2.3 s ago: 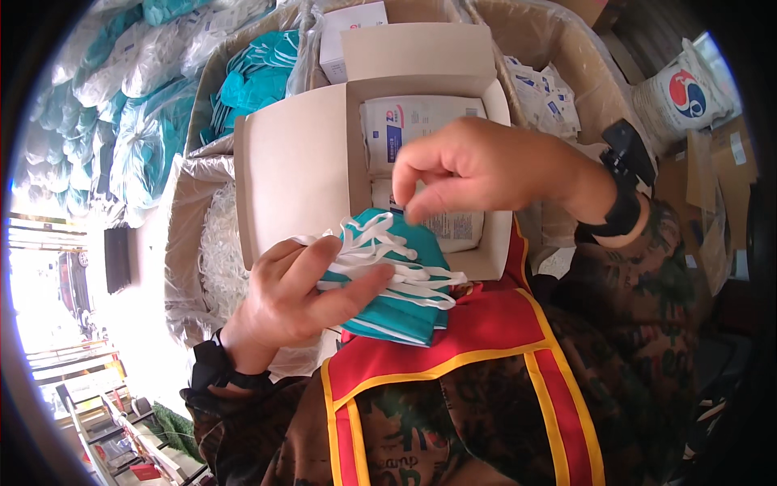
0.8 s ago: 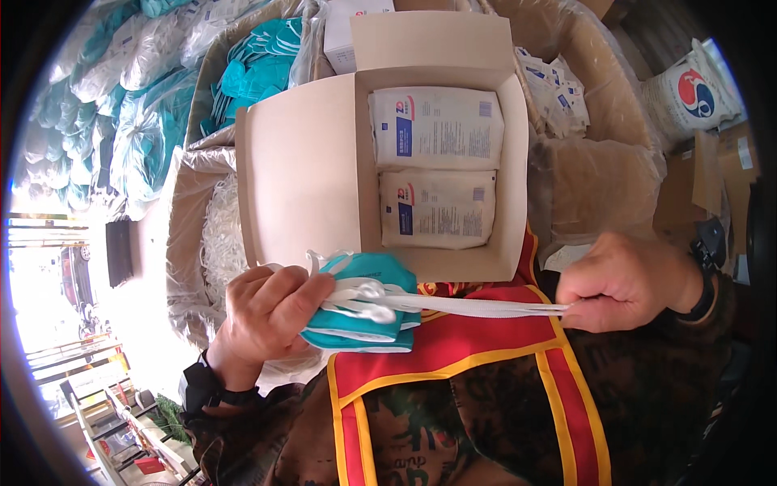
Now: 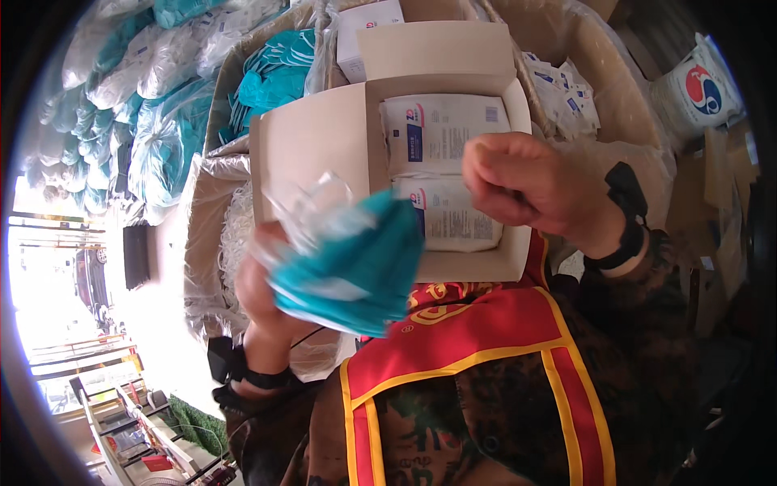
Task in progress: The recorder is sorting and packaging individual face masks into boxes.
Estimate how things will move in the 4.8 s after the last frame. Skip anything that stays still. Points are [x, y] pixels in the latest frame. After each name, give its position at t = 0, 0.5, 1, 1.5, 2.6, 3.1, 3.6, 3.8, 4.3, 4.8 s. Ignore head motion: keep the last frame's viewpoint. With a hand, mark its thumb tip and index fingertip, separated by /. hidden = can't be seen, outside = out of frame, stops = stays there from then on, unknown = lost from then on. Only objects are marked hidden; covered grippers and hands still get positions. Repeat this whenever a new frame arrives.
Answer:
stack of teal face masks: [350, 265] [246, 113] [247, 108] [214, 113] [337, 197] [395, 308] [230, 203] [199, 187] [244, 114] [247, 108]
left hand: [322, 270]/[296, 232] [235, 176]/[273, 130] [241, 154]/[286, 94] [220, 166]/[263, 107] [271, 240]/[293, 196] [355, 312]/[343, 275] [208, 221]/[208, 199] [190, 225]/[200, 188] [234, 176]/[271, 119] [230, 136]/[259, 104]
right hand: [478, 151]/[483, 197] [392, 177]/[379, 220] [374, 260]/[371, 274] [403, 239]/[398, 260] [447, 226]/[455, 248] [545, 308]/[560, 295] [568, 221]/[565, 251] [511, 182]/[503, 224] [375, 188]/[386, 255] [394, 254]/[387, 291]

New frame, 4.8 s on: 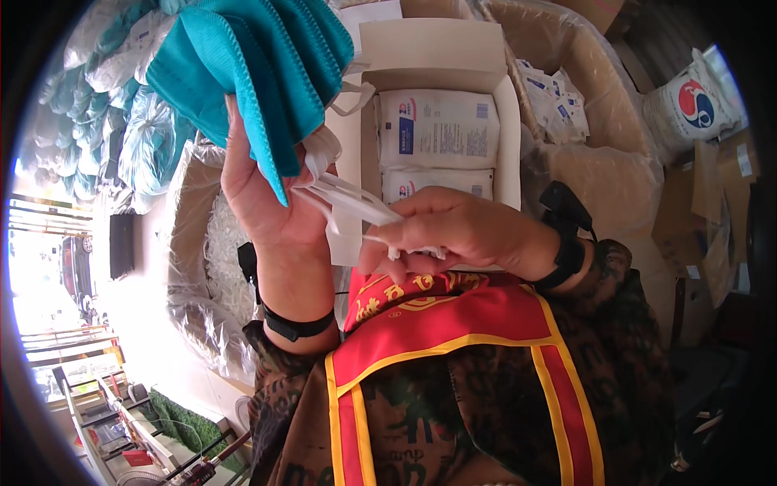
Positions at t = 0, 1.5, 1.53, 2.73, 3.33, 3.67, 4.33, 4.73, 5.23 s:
stack of teal face masks: [253, 79] [236, 125] [254, 133] [227, 223] [310, 192] [324, 195] [431, 174] [470, 118] [425, 130]
left hand: [233, 106]/[265, 75] [211, 149]/[239, 121] [225, 164]/[252, 133] [214, 230]/[196, 215] [303, 202]/[282, 172] [319, 205]/[301, 181] [410, 206]/[408, 160] [408, 192]/[406, 125] [368, 169]/[394, 123]
right hand: [385, 229]/[375, 272] [433, 236]/[444, 268] [436, 233]/[449, 265] [621, 232]/[619, 256] [608, 269]/[602, 269] [618, 240]/[609, 236] [488, 194]/[463, 138] [503, 92]/[471, 72] [479, 150]/[442, 142]

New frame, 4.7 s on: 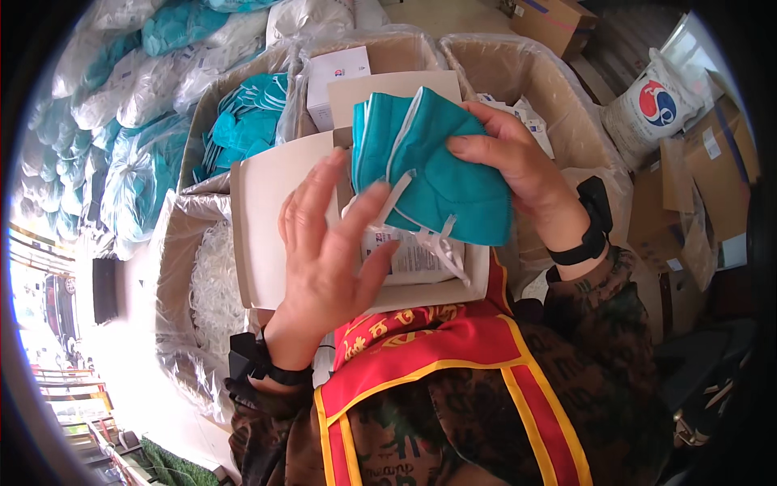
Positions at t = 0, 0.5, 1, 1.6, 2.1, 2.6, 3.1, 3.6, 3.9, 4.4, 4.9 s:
stack of teal face masks: [431, 168] [392, 182] [404, 238] [404, 335] [351, 197] [446, 250] [351, 294] [365, 181] [384, 212] [407, 343] [252, 260]
bundle of white elastic straps: hidden hidden [416, 253] [505, 380] [403, 244] [403, 364] [542, 317] [423, 252] [426, 252] [486, 364] [546, 233]
left hand: [381, 239]/[375, 182] [345, 220]/[365, 179] [392, 258]/[386, 224] [352, 367]/[353, 353] [324, 247]/[320, 229] [403, 316]/[413, 280] [318, 334]/[322, 319] [341, 231]/[338, 212] [359, 256]/[358, 231] [385, 377]/[384, 375] [262, 301]/[251, 287]
right hand: [458, 142]/[430, 125] [442, 195]/[409, 189] [432, 281]/[443, 266] [549, 408]/[552, 391] [405, 240]/[394, 243] [430, 377]/[441, 355] [546, 338]/[538, 327] [409, 232]/[382, 231] [414, 292]/[396, 274] [503, 355]/[519, 343] [538, 260]/[528, 251]

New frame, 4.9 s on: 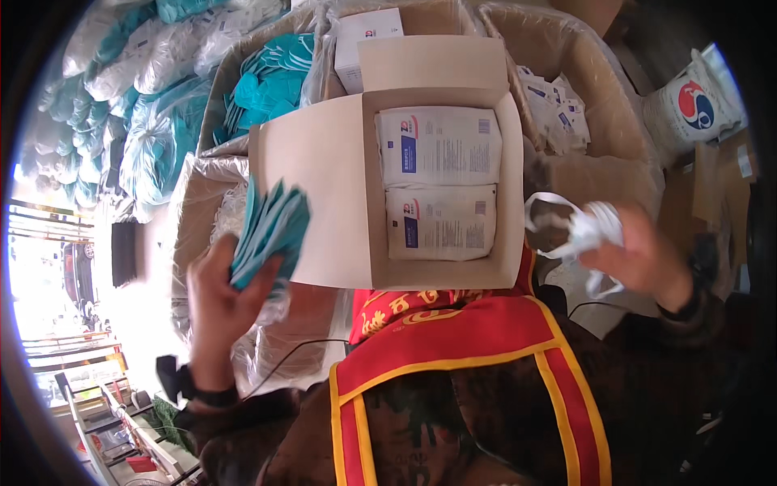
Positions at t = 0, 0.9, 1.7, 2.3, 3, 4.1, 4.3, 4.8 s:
stack of teal face masks: [267, 233] [400, 192] [411, 237] [319, 311] [373, 125] [317, 288] [318, 219] [243, 109]
bundle of white elastic straps: [589, 233] [466, 146] [472, 265] [577, 328] [400, 209] [603, 237] [570, 226] [541, 206]
left hand: [277, 277]/[265, 262] [389, 226]/[418, 202] [399, 266]/[402, 237] [307, 341]/[297, 337] [347, 157]/[343, 140] [300, 307]/[304, 294] [296, 216]/[291, 189] [230, 128]/[231, 128]
right hand: [577, 262]/[567, 250] [456, 158]/[434, 153] [452, 317]/[436, 298] [573, 336]/[589, 322] [424, 218]/[366, 187] [583, 261]/[594, 258] [560, 238]/[561, 232] [535, 206]/[532, 203]

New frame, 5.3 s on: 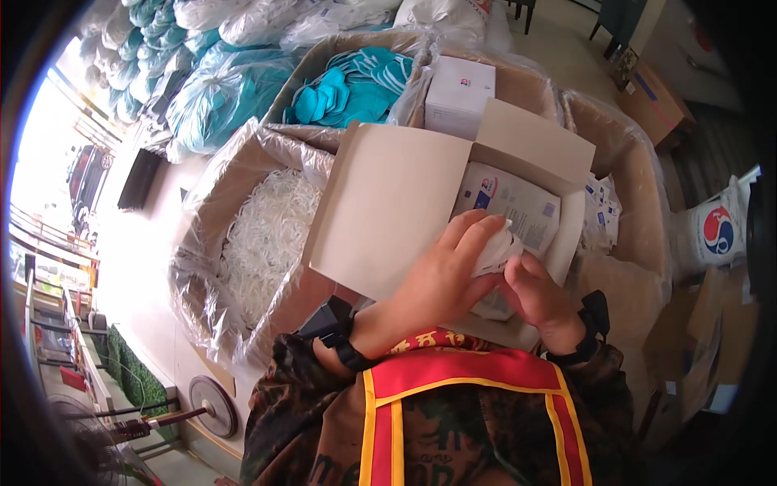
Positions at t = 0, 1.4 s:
left hand: [493, 279]/[498, 218] [455, 239]/[430, 192]
right hand: [504, 256]/[475, 234] [548, 264]/[561, 228]

